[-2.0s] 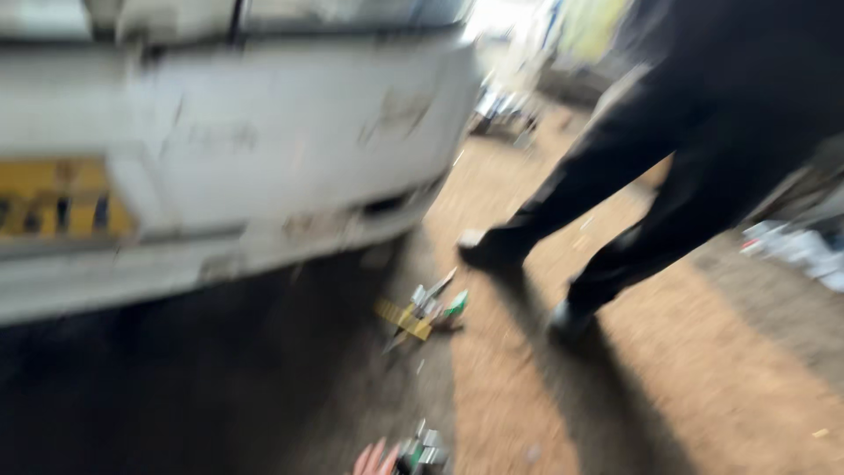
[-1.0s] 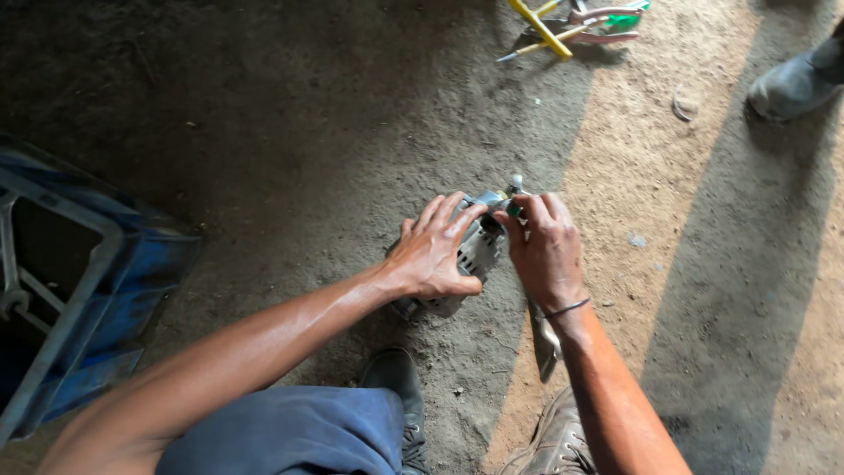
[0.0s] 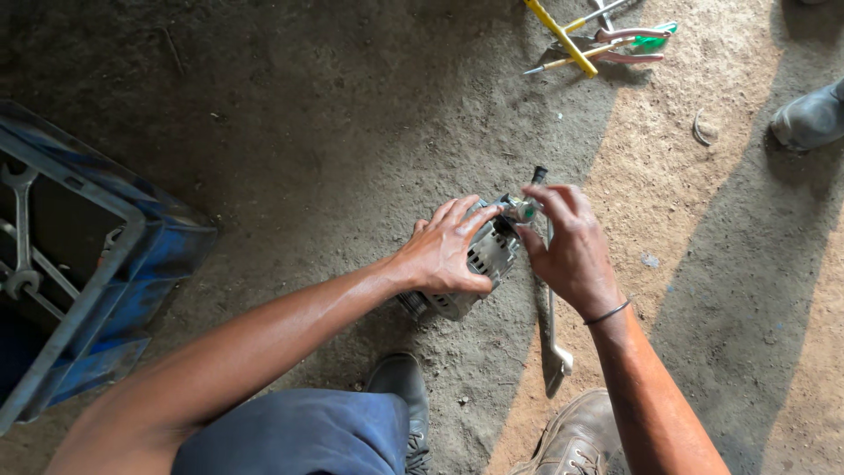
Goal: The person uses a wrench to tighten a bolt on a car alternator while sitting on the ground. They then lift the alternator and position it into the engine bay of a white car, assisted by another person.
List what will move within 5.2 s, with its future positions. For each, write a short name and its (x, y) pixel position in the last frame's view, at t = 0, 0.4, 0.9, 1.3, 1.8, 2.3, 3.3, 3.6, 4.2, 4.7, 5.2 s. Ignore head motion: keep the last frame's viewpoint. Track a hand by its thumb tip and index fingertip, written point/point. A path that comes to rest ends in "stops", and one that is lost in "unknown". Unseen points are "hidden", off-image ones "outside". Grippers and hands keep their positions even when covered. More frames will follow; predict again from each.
bolt with green-marked head: (527, 211) (527, 210) (529, 211) (532, 210) (530, 211) (567, 206) hidden hidden (566, 232) hidden hidden
right hand: (517, 224)/(527, 193) (520, 224)/(531, 205) (514, 227)/(525, 193) (519, 221)/(529, 200) (517, 219)/(527, 202) (569, 209)/(565, 198) (515, 228)/(528, 202) (517, 226)/(526, 206) (586, 204)/(570, 217) (544, 179)/(534, 196) (540, 180)/(534, 195)

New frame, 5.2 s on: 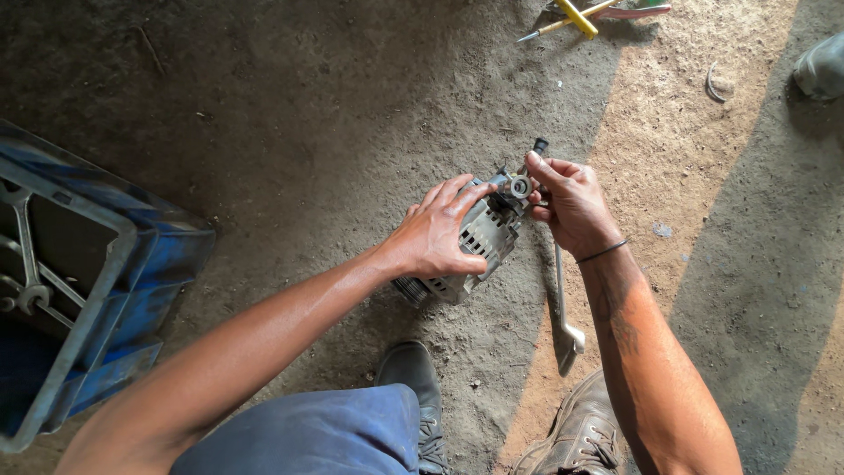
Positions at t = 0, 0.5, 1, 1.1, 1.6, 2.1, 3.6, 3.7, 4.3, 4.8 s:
metal banjo pipe fitting with black tip: (527, 173) (531, 172) (548, 169) (556, 168) (558, 170) (540, 177) (529, 178) stops
right hand: (534, 155)/(529, 172) (540, 154)/(533, 172) (564, 151)/(549, 165) (576, 152)/(557, 163) (583, 166)/(558, 162) (562, 173)/(542, 170) (538, 176)/(528, 172) (537, 176)/(528, 172) (533, 178)/(529, 181) (575, 202)/(557, 186)

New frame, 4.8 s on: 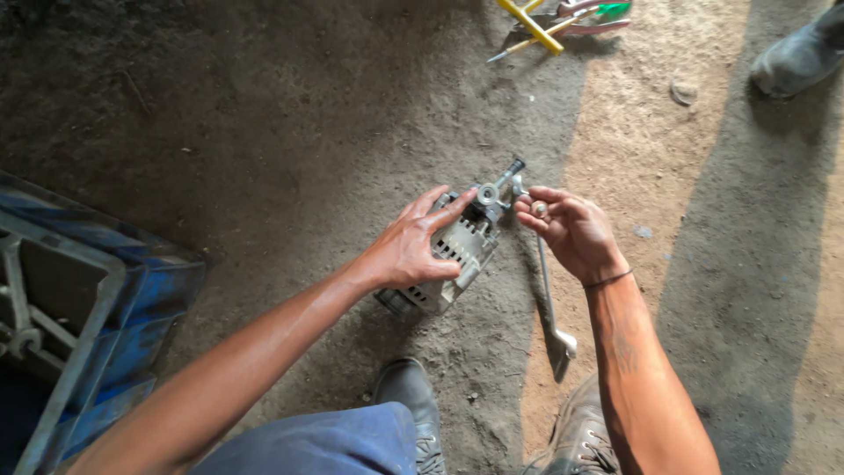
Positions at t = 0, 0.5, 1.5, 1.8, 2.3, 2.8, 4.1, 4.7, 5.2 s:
bolt with green-marked head: (539, 208) (540, 206) (503, 191) (490, 191) stops
right hand: (548, 203)/(530, 189) (551, 207)/(536, 186) (493, 204)/(492, 183) (490, 205)/(487, 183) (480, 209)/(476, 190) (478, 214)/(474, 188) (487, 226)/(511, 202) (487, 205)/(485, 186) (489, 204)/(477, 184)

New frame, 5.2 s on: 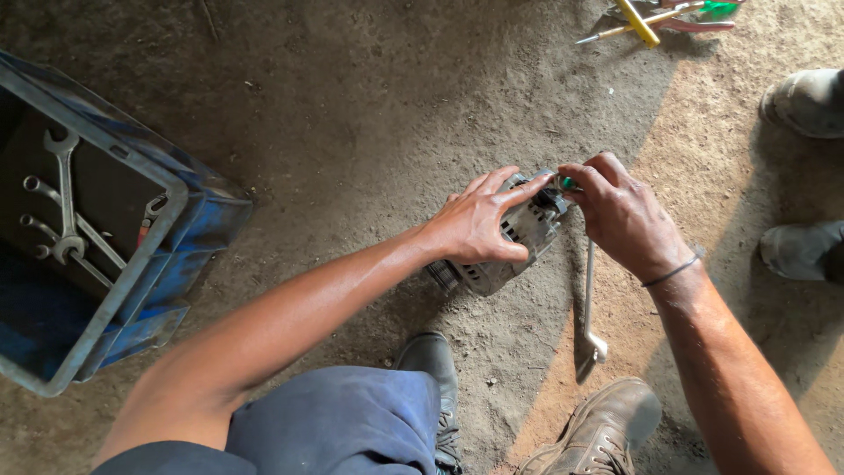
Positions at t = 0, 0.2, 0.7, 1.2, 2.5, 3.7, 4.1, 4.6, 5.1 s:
silver car alternator: (500, 239) (496, 237) (505, 229) (513, 228) (500, 234) stops
bolt with green-marked head: (566, 182) (561, 182) (581, 173) stops
metal banjo pipe fitting with black tip: (581, 168) (581, 168) (581, 168) (592, 152) hidden (593, 152) stops
left hand: (519, 260)/(547, 173) (519, 251)/(548, 167) (499, 241)/(534, 163) (504, 238)/(540, 160) (503, 244)/(536, 168) (511, 251)/(540, 175) stops
right hand: (566, 194)/(559, 171) (564, 194)/(555, 166) (603, 160)/(602, 136) (587, 137)/(572, 131) (590, 144)/(565, 141) (605, 150)/(566, 162) stops

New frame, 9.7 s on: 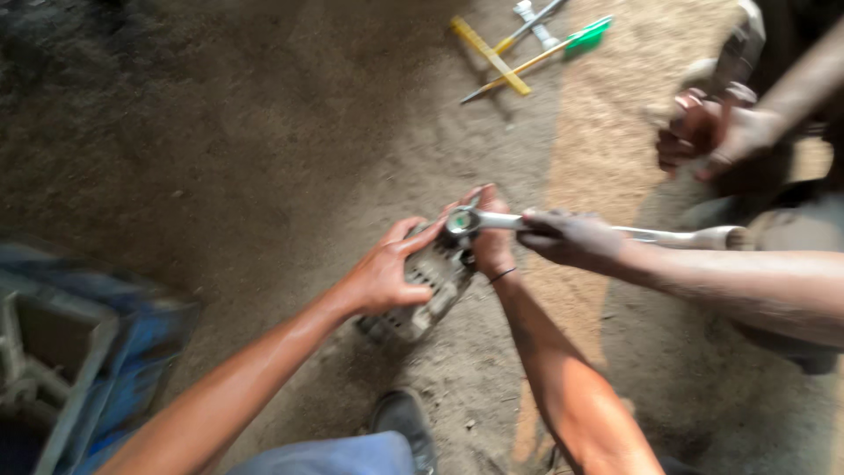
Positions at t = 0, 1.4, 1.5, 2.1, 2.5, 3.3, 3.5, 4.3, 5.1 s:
silver car alternator: (422, 282) (403, 281) (405, 287) (411, 280) (412, 285) (414, 288) (412, 289) (391, 263) (411, 295)
bolt with green-marked head: (459, 222) (459, 222) (459, 222) (459, 222) (459, 222) (459, 222) (459, 222) (418, 192) (462, 255)
metal banjo pipe fitting with black tip: hidden hidden hidden (465, 192) (466, 199) (468, 212) (472, 213) hidden (491, 237)
left hand: (423, 296)/(438, 220) (413, 293)/(424, 218) (413, 298)/(427, 223) (417, 297)/(430, 221) (417, 302)/(430, 224) (418, 262)/(411, 200) (345, 221)/(340, 185) (350, 289)/(330, 261) (341, 307)/(352, 304)
right hand: (487, 189)/(459, 204) (479, 190)/(450, 186) (483, 181)/(439, 192) (476, 186)/(452, 199) (492, 185)/(457, 202) (501, 191)/(454, 214) (503, 196)/(453, 217) (450, 159)/(445, 201) (482, 229)/(457, 240)

